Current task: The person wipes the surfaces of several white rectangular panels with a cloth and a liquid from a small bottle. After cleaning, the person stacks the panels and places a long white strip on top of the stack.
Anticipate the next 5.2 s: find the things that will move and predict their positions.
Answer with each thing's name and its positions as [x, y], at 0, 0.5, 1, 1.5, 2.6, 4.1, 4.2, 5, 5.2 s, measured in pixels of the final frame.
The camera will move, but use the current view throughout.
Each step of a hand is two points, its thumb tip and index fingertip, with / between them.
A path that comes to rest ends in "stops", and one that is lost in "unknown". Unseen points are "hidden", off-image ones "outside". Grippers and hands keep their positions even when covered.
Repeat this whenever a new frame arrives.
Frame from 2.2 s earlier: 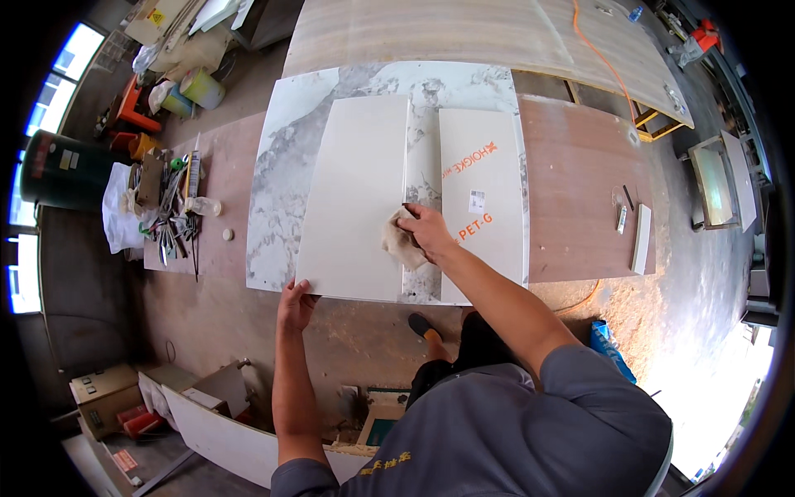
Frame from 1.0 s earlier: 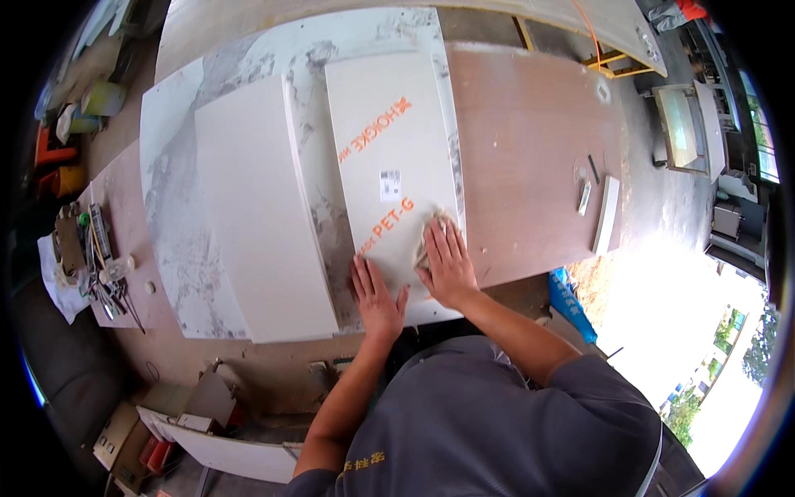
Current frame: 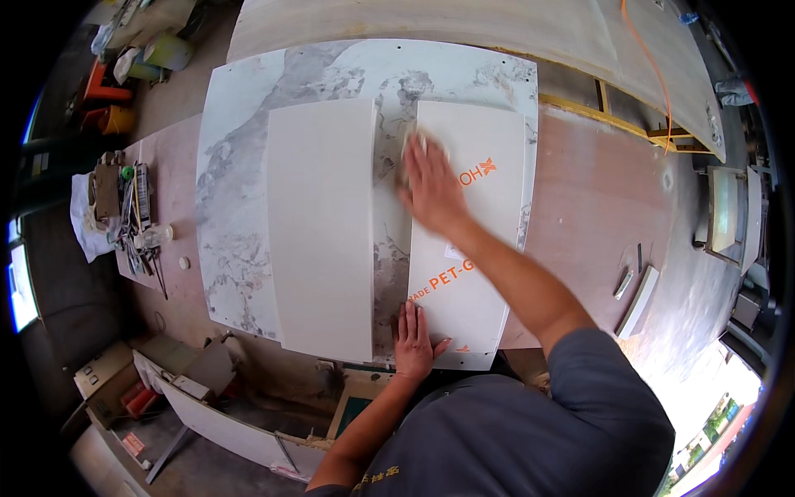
beige cloth: [411, 159] [493, 115] [468, 229] [436, 337] [494, 237] [463, 319] [427, 320] [287, 220] [271, 239]
plain white panels: [322, 230] [322, 230] [322, 230] [322, 230] [322, 230] [306, 249] [316, 237] [338, 236] [338, 236]
left hand: [448, 339]/[418, 309] [450, 339]/[422, 307] [421, 302]/[399, 264] [457, 246]/[447, 206] [442, 252]/[443, 212] [264, 306]/[258, 271] [269, 288]/[266, 254] [268, 323]/[256, 292] [268, 321]/[252, 288]
right hand: [402, 186]/[411, 143] [470, 118]/[493, 90] [420, 332]/[409, 311] [428, 356]/[421, 333] [487, 251]/[513, 222] [484, 305]/[465, 298] [444, 306]/[427, 294] [290, 236]/[287, 201] [280, 261]/[265, 230]

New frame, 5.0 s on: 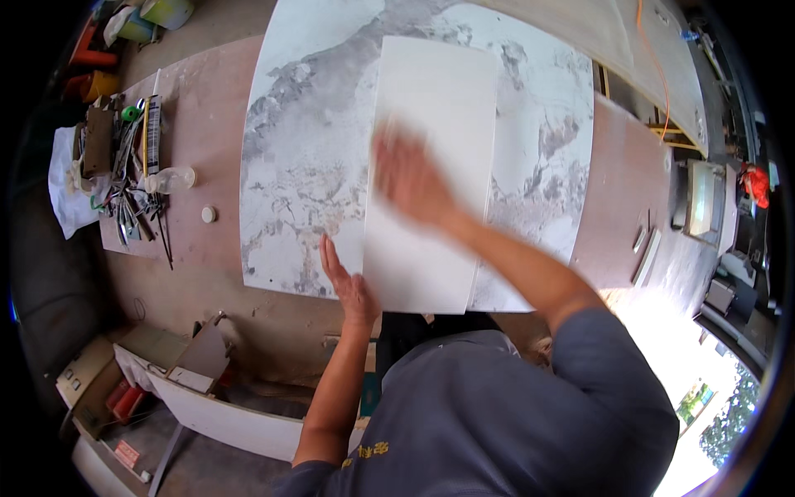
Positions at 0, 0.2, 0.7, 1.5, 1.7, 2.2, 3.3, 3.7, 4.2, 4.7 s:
beige cloth: [383, 155] [360, 176] [385, 38] [457, 88] [470, 86] [465, 48] [356, 220] [370, 272] [403, 287] [362, 300]
left hand: [359, 275]/[331, 241] [364, 271]/[330, 235] [384, 258]/[340, 233] [380, 257]/[340, 233] [378, 257]/[340, 233] [375, 256]/[338, 231] [324, 286]/[358, 286] [334, 264]/[356, 266] [418, 222]/[403, 188] [422, 227]/[404, 185]
right hand: [386, 173]/[386, 135] [368, 202]/[355, 164] [365, 64]/[380, 28] [440, 104]/[464, 74] [455, 90]/[483, 64] [448, 53]/[467, 38] [363, 249]/[359, 205] [382, 316]/[371, 279] [396, 306]/[397, 268] [378, 296]/[368, 274]

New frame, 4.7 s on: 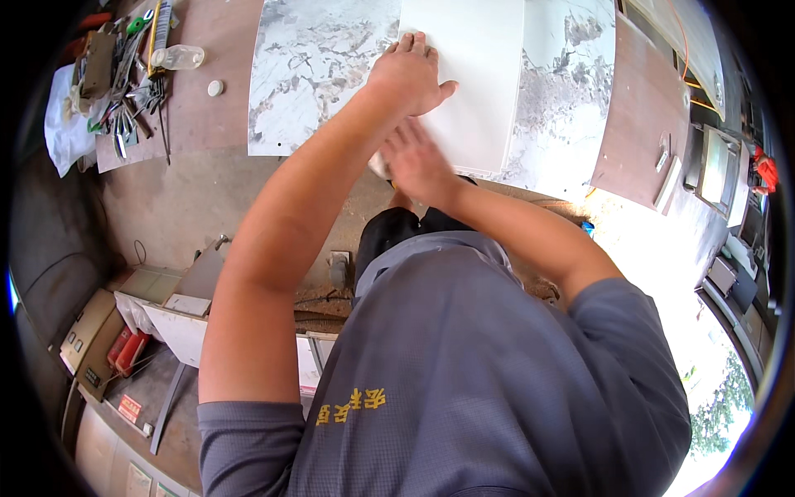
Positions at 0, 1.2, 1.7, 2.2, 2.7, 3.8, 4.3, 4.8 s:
beige cloth: [381, 162] [426, 151] [387, 159] [430, 156] [429, 164] [531, 182] [385, 149] [471, 154]
right hand: [400, 158]/[388, 131] [440, 182]/[423, 157] [428, 189]/[402, 161] [453, 167]/[443, 158] [435, 175]/[420, 164] [535, 186]/[524, 178] [401, 168]/[392, 157] [467, 169]/[464, 167]

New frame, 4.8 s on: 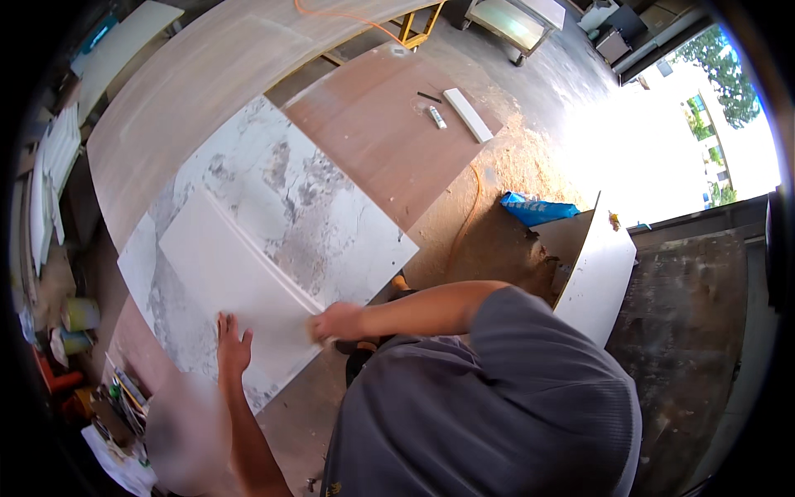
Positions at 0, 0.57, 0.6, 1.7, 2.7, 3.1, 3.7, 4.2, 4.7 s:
beige cloth: [317, 329] [335, 265] [323, 275] [189, 451] stops
long white strip: [468, 114] [460, 110] [459, 112] [246, 298] [268, 285] [240, 303] stops
small clear bottle: [158, 405] [158, 405] [158, 405] [158, 405] [163, 400] [160, 396] [198, 451] [201, 449] [162, 437]
white bottle cap: [191, 409] [191, 409] [191, 409] [191, 409] [152, 406] [145, 402] [163, 471] [169, 478] [138, 446]
left hand: [248, 332]/[231, 318] [327, 264]/[323, 258] [315, 272]/[311, 267] [197, 418]/[179, 414] [157, 401]/[152, 402] [155, 395]/[147, 391] [182, 472]/[175, 445] [178, 471]/[175, 451] [154, 455]/[145, 429]
right hand: [334, 332]/[332, 332] [446, 140]/[459, 126] [457, 139]/[470, 126] [270, 305]/[269, 284] [299, 300]/[291, 279] [236, 362]/[210, 333] [229, 463]/[188, 434] [234, 463]/[193, 437] [190, 456]/[167, 433]

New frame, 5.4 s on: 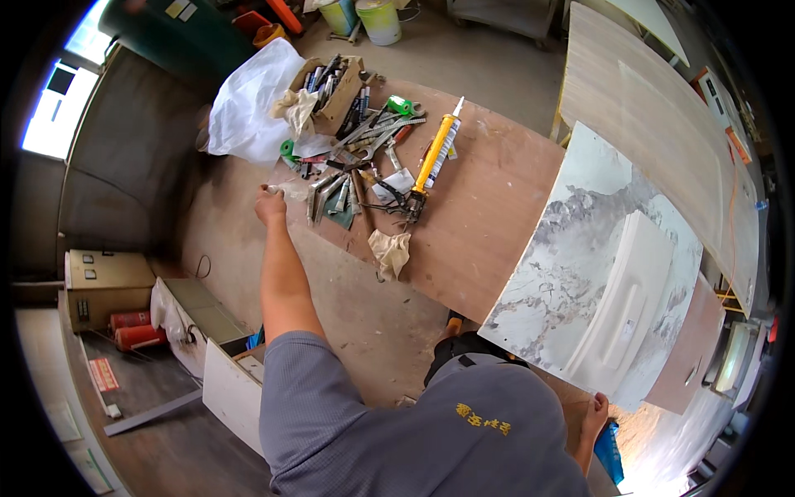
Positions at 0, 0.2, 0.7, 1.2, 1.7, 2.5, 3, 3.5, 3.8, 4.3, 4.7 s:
small clear bottle: [289, 190] [289, 186] [285, 188] [425, 219] [599, 387] [644, 401] [642, 420] [645, 417] [638, 406] [588, 354] [291, 199]
white bottle cap: [270, 189] [270, 181] [269, 181] hidden hidden [673, 431] [675, 461] [675, 461] [673, 449] [595, 355] [412, 247]
left hand: [281, 191]/[265, 186] [276, 185]/[265, 175] [272, 186]/[270, 172] [394, 196]/[389, 175] [618, 359]/[637, 353] [642, 387]/[653, 364] [639, 410]/[671, 392] [642, 408]/[669, 389] [634, 407]/[656, 384] [569, 341]/[582, 317] [280, 199]/[279, 187]
right hand: [590, 401]/[597, 393] [569, 426]/[575, 420] [556, 423]/[560, 420] [539, 348]/[562, 307] [586, 408]/[571, 341] [612, 406]/[655, 368] [606, 420]/[644, 373] [609, 415]/[653, 375] [602, 404]/[644, 366] [580, 373]/[610, 336] [583, 388]/[595, 389]

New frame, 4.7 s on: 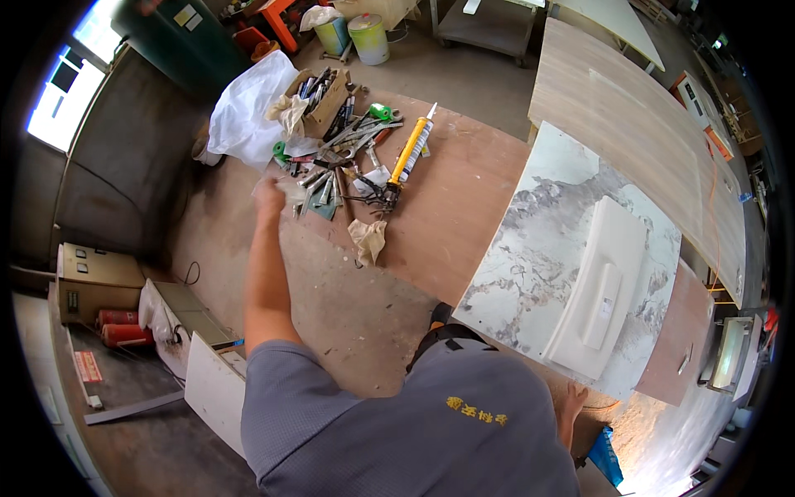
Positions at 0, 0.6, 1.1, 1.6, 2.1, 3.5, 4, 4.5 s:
plain white panels: [600, 286] [600, 286] [604, 292] [602, 290] [605, 295] [571, 360] [610, 421] [650, 443]
long white strip: [602, 306] [602, 306] [602, 306] [602, 306] [607, 313] [576, 393] [618, 458] [644, 467]
white bottle cap: [386, 216] [283, 172] [279, 171] [279, 171] [279, 171] hidden hidden hidden
left hand: [277, 190]/[277, 179] [278, 182]/[268, 170] [422, 185]/[422, 163] [559, 346]/[555, 336] [609, 235]/[603, 208] [590, 276]/[581, 269] [651, 343]/[640, 338] [674, 377]/[669, 370]
right hand: [570, 382]/[584, 384] [553, 397]/[559, 395] [569, 369]/[559, 367] [561, 359]/[549, 356] [567, 374]/[551, 360] [551, 434]/[545, 422] [590, 483]/[587, 473] [616, 495]/[611, 486]

